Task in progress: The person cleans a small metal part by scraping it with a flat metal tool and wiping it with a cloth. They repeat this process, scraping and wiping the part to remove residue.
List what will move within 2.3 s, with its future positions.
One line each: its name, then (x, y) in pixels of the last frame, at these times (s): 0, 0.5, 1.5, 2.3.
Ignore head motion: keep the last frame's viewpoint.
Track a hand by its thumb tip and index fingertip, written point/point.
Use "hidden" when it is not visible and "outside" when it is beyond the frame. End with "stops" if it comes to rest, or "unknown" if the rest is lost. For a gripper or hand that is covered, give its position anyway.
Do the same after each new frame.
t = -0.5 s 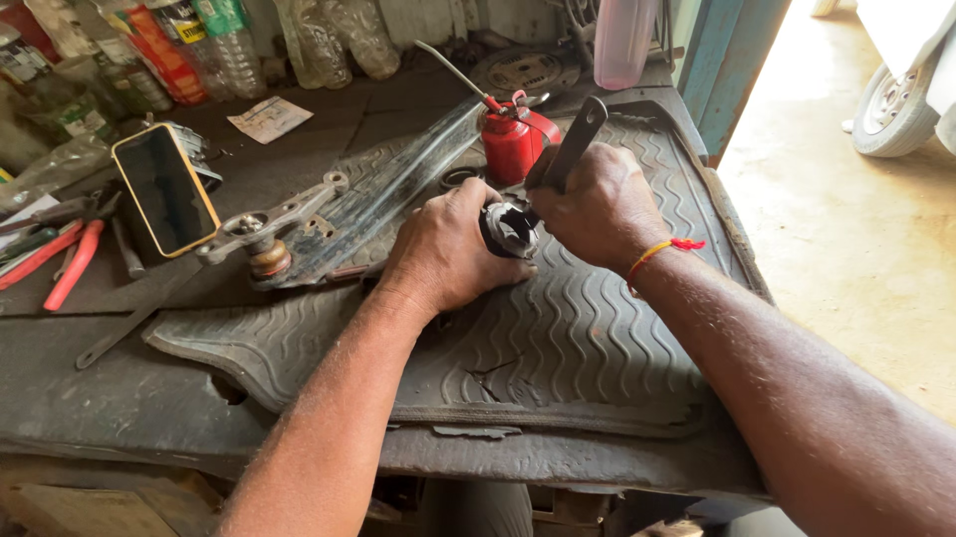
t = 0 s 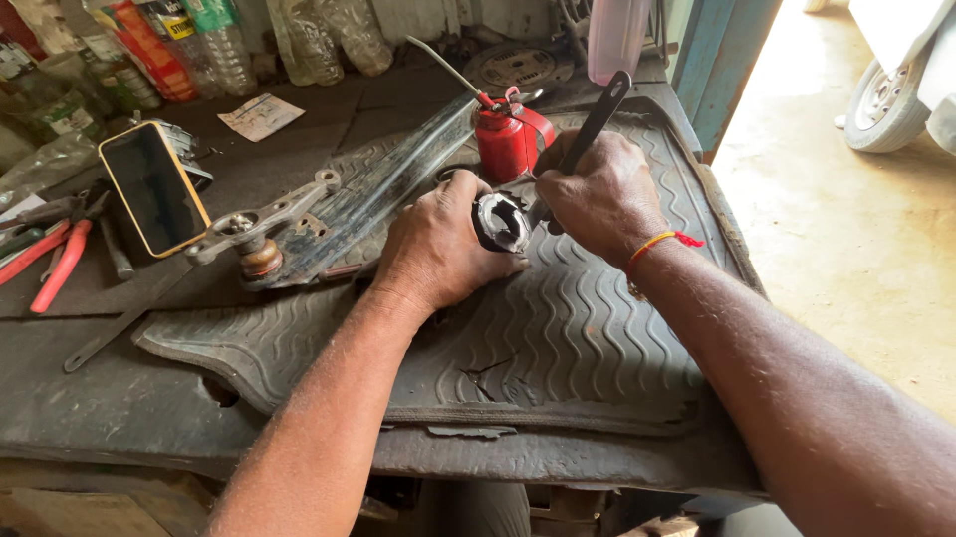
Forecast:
flat metal scraping tool: (581, 140) (556, 136) (551, 135) (545, 135)
right hand: (551, 183)/(548, 193) (524, 198)/(529, 204) (505, 184)/(529, 195) (502, 181)/(524, 194)

